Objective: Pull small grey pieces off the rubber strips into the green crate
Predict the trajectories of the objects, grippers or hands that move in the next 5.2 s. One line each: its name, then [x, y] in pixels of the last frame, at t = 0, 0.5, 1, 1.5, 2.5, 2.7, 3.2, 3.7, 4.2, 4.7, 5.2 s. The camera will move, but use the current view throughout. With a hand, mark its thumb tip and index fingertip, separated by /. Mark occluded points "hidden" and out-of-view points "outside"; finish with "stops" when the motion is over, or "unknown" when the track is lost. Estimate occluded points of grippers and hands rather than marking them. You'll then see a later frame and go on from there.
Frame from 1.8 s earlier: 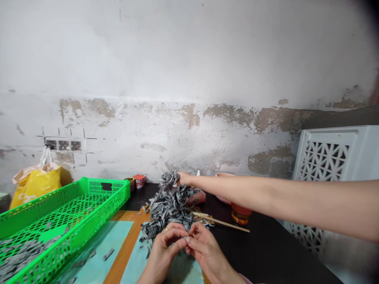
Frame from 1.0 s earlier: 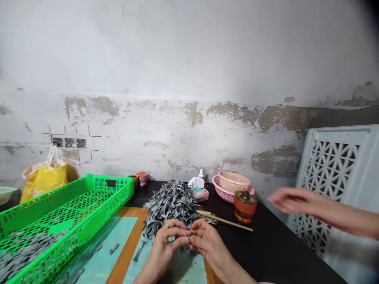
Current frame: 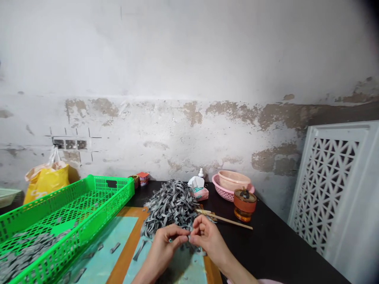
grey rubber strip: hidden hidden hidden hidden hidden hidden [192, 248] [189, 239] [187, 236] stops
right hand: [188, 239]/[194, 229] [187, 239]/[192, 232] [188, 238]/[193, 232] [187, 238]/[192, 232] [197, 252]/[193, 256] [195, 248]/[190, 250] [191, 239]/[191, 238] [192, 234]/[192, 231] [186, 238]/[189, 238] [186, 235]/[188, 237] [184, 235]/[186, 235]

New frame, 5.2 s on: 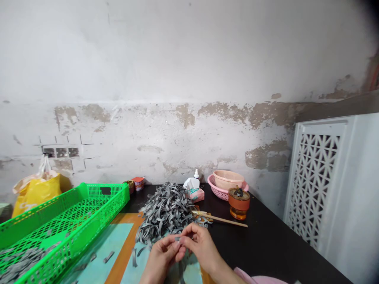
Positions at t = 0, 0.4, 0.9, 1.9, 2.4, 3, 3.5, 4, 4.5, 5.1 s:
grey rubber strip: [179, 241] [182, 240] [183, 240] [182, 247] [182, 245] [182, 254] [183, 253] [183, 252] [182, 250] [180, 235]
left hand: [184, 242]/[184, 239] [184, 240]/[184, 239] [182, 240]/[183, 240] [184, 244]/[186, 246] [183, 245]/[182, 248] [184, 249]/[184, 250] [183, 248]/[183, 250] [185, 248]/[185, 251] [184, 247]/[184, 250] [177, 240]/[177, 232]
right hand: [179, 239]/[181, 239] [183, 233]/[185, 236] [186, 243]/[187, 244] [184, 248]/[186, 246] [183, 249]/[184, 243] [186, 256]/[185, 255] [185, 255]/[187, 254] [182, 251]/[186, 252] [179, 253]/[181, 246] [185, 238]/[185, 238]

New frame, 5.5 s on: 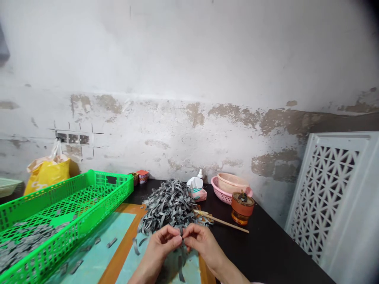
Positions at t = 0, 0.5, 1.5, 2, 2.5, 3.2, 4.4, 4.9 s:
left hand: [183, 237]/[179, 241] [186, 241]/[184, 239] [185, 243]/[185, 242] [186, 242]/[187, 241] [185, 241]/[186, 240] [182, 237]/[180, 242] [181, 234]/[178, 233] [57, 209]/[61, 205]
right hand: [181, 241]/[183, 240] [184, 239]/[185, 237] [184, 244]/[189, 232] [185, 243]/[190, 234] [186, 240]/[190, 237] [182, 241]/[183, 235] [181, 244]/[183, 235] [179, 280]/[176, 280]

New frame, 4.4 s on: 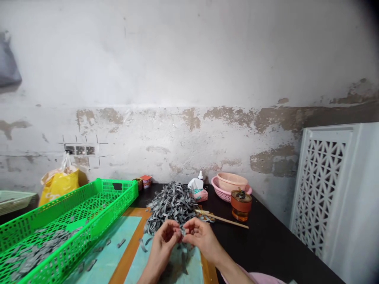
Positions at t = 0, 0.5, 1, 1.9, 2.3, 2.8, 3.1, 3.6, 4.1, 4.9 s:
grey rubber strip: hidden hidden hidden [185, 234] [185, 237] [185, 243] [185, 246] [187, 251] [187, 245] [186, 249]
left hand: [182, 231]/[180, 231] [74, 215]/[77, 211] unknown
right hand: [183, 241]/[184, 233] [183, 274]/[180, 274] [184, 249]/[187, 250] [186, 234]/[188, 235] [185, 240]/[187, 241] [187, 247]/[188, 245] [187, 249]/[189, 247] [189, 253]/[190, 250] [185, 254]/[190, 244] [189, 252]/[190, 251]

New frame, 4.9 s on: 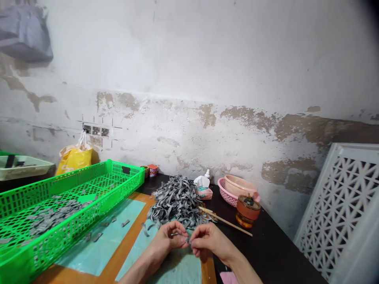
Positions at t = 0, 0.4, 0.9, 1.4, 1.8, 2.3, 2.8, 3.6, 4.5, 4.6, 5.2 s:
grey rubber strip: [188, 241] [189, 240] [188, 236] [186, 229] [186, 232] [188, 236] [187, 234] [188, 234] [188, 233] [188, 234] [187, 231]
left hand: [189, 239]/[186, 234] [191, 238]/[187, 235] [191, 236]/[185, 234] [182, 222]/[178, 216] [187, 229]/[188, 227] [190, 233]/[186, 234] [188, 232]/[188, 230] [191, 234]/[189, 233] [190, 234]/[191, 232] [190, 233]/[191, 231] [189, 230]/[190, 231]
right hand: [191, 244]/[192, 244] [189, 240]/[191, 241] [185, 238]/[187, 234] [191, 227]/[192, 230] [187, 232]/[189, 232] [187, 235]/[186, 234] [188, 234]/[187, 235] [187, 236]/[191, 231] [190, 234]/[193, 226] stops

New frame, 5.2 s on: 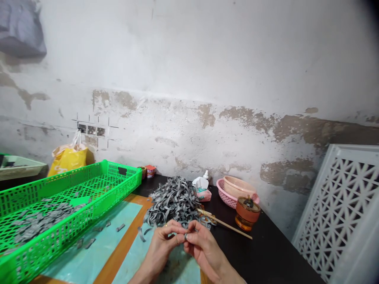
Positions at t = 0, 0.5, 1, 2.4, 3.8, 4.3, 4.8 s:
left hand: [187, 235]/[188, 236] [186, 233]/[187, 232] [189, 233]/[189, 232] [187, 234]/[184, 239] [181, 225]/[179, 233] [93, 187]/[82, 196] unknown
right hand: [187, 238]/[190, 231] [188, 235]/[191, 230] [188, 233]/[193, 232] [186, 238]/[195, 231] [186, 232]/[186, 232] [187, 245]/[184, 248] [189, 232]/[189, 238]

